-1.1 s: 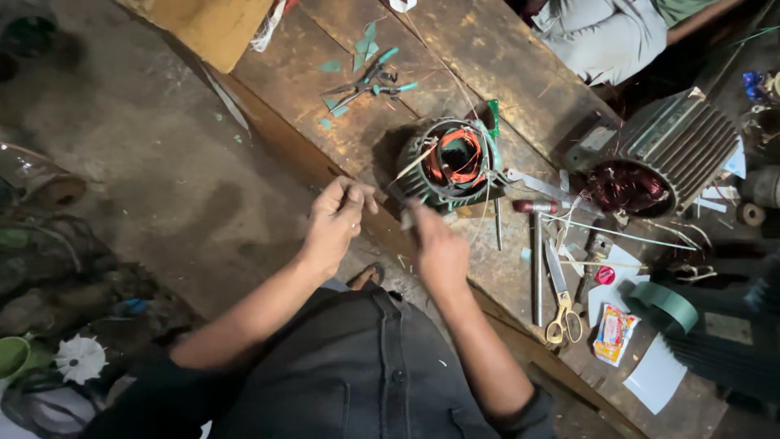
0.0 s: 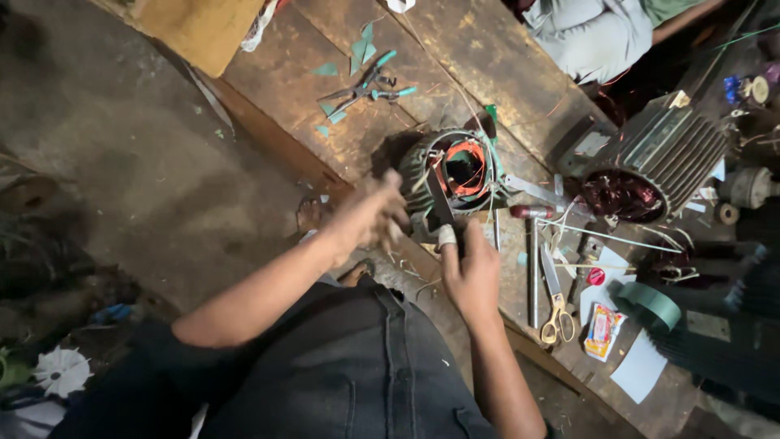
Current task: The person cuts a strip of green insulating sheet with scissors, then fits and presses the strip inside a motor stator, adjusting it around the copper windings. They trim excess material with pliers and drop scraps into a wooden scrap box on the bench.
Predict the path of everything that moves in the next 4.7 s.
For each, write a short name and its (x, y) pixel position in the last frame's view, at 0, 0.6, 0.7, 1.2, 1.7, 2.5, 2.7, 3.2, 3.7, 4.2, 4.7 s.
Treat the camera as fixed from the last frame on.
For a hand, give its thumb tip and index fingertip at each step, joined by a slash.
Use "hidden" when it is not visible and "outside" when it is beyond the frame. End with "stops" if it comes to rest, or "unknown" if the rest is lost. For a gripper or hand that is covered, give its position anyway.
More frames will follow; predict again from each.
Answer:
flat dark metal blade: (440, 200) (400, 216) (400, 220) (414, 209) (384, 214) (390, 213) (376, 214) (386, 219) (394, 211) (404, 188) (402, 190)
copper lead wire with cream sleeve: (427, 173) (411, 182) (410, 183) (415, 177) (410, 182) (411, 178) (407, 182) (410, 187) (407, 179) stops
left hand: (386, 182)/(390, 190) (353, 221)/(361, 218) (354, 225)/(360, 220) (378, 229)/(380, 223) (355, 222)/(362, 209) (359, 216)/(362, 203) (354, 214)/(356, 205) (364, 226)/(364, 219) (342, 212)/(354, 200) (353, 212)/(359, 204) (348, 205)/(356, 192)
right hand: (446, 235)/(452, 226) (407, 246)/(410, 219) (409, 246)/(414, 220) (415, 240)/(416, 212) (405, 240)/(409, 220) (405, 242)/(409, 222) (400, 244)/(405, 222) (397, 244)/(403, 225) (396, 240)/(403, 223) (395, 238)/(400, 220) (399, 235)/(407, 210)

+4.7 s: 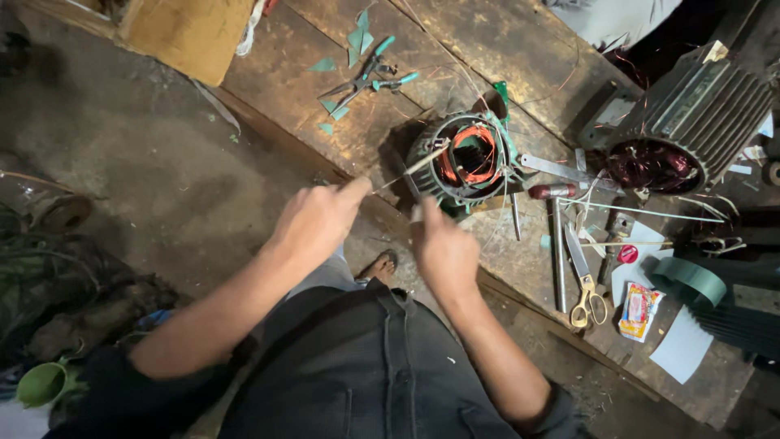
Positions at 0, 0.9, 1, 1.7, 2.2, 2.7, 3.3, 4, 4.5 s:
flat dark metal blade: (409, 182) (386, 192) (407, 179) (421, 186) (405, 175) (426, 185) (379, 201) (376, 196) (402, 182)
left hand: (355, 203)/(361, 189) (360, 204)/(368, 191) (346, 201)/(360, 187) (377, 211)/(378, 209) (344, 206)/(362, 186) (370, 214)/(371, 211) (354, 211)/(363, 195) (348, 213)/(362, 197) (358, 205)/(366, 193)
right hand: (410, 229)/(417, 202) (406, 226)/(414, 204) (400, 227)/(408, 205) (410, 220)/(418, 202) (395, 228)/(403, 207) (408, 220)/(417, 203) (384, 223)/(395, 208) (389, 228)/(398, 208) (404, 217)/(414, 213)

